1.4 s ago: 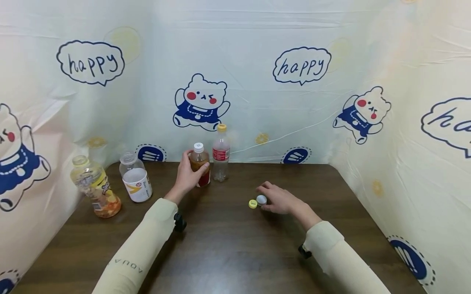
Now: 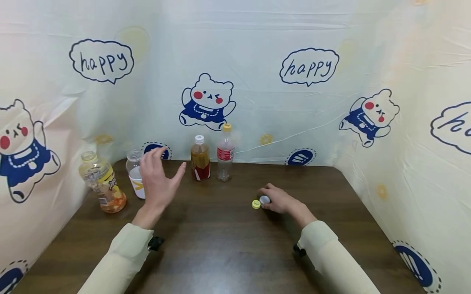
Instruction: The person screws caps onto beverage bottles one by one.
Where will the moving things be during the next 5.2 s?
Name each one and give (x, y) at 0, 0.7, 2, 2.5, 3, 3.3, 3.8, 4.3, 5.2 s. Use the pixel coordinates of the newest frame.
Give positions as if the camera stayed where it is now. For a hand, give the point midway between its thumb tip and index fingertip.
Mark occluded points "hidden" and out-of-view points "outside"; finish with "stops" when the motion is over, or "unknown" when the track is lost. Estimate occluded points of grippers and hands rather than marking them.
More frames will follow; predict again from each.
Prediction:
clear bottle with white label: (135, 175) (142, 173) (153, 174) (172, 179) (184, 182) (192, 182) (207, 183) (220, 186) (223, 189)
white bottle cap: (264, 200) (266, 200) (267, 196) (264, 193) (262, 191) (257, 189) (250, 185) (240, 170) (234, 173)
left hand: (168, 156) (134, 157) (145, 161) (166, 165) (180, 171) (189, 171) (205, 175) (220, 180) (223, 182)
right hand: (253, 201) (256, 201) (258, 199) (253, 195) (252, 192) (247, 191) (241, 187) (228, 173) (223, 177)

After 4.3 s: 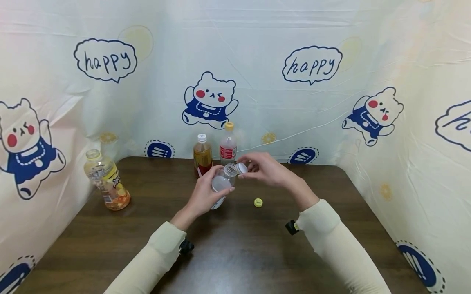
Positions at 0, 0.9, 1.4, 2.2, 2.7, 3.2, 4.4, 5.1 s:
clear bottle with white label: (222, 185) (225, 188) (225, 188) (225, 188) (225, 188) (225, 188) (223, 187) (199, 174)
white bottle cap: (242, 168) (236, 171) (237, 172) (237, 173) (237, 174) (236, 175) (233, 175) (204, 156)
left hand: (222, 178) (225, 180) (225, 181) (226, 182) (226, 182) (227, 182) (224, 182) (197, 165)

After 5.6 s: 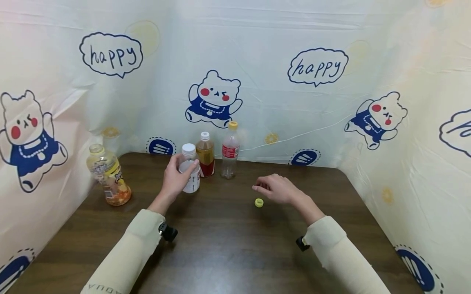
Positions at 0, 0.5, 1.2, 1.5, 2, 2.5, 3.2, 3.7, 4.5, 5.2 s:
large juice bottle with yellow-orange label: (109, 176) (109, 176) (109, 176) (109, 176) (109, 175) (109, 176) (147, 179) (175, 183) (201, 182) (226, 178)
yellow bottle cap: (259, 203) (259, 203) (259, 203) (259, 202) (261, 203) (260, 204) (260, 204) (258, 199) (255, 187) (248, 166)
left hand: (183, 157) (181, 154) (156, 160) (109, 153) (95, 159) (95, 161) (140, 160) (171, 167) (200, 169) (224, 173)
right hand: (247, 190) (251, 194) (249, 201) (249, 203) (248, 208) (249, 207) (249, 205) (247, 202) (244, 189) (236, 170)

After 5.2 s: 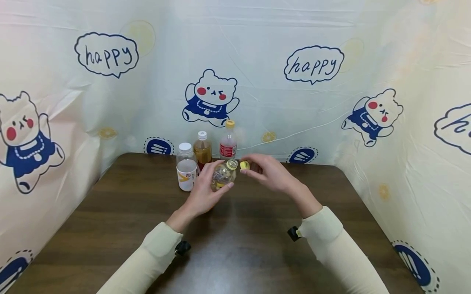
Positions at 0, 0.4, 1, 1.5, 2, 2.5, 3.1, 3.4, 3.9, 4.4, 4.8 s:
large juice bottle with yellow-orange label: (223, 177) (230, 178) stops
left hand: (221, 172) (228, 174) (231, 177) stops

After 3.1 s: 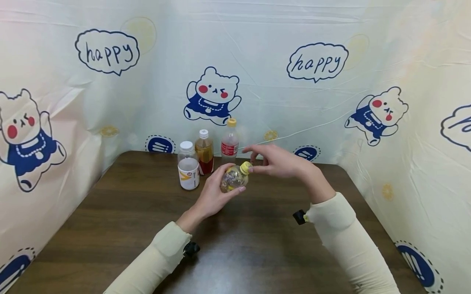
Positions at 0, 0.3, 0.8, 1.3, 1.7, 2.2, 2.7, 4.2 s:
large juice bottle with yellow-orange label: (234, 179) (234, 179) (234, 180) (234, 180) (234, 180) (233, 179) (231, 173) (215, 165)
yellow bottle cap: (247, 167) (247, 168) (247, 169) (245, 169) (247, 169) (244, 168) (241, 161) (212, 142)
left hand: (233, 176) (233, 176) (232, 177) (233, 178) (233, 178) (232, 177) (228, 170) (210, 147)
right hand: (238, 163) (237, 172) (238, 165) (238, 173) (237, 170) (237, 171) (232, 165) (273, 186)

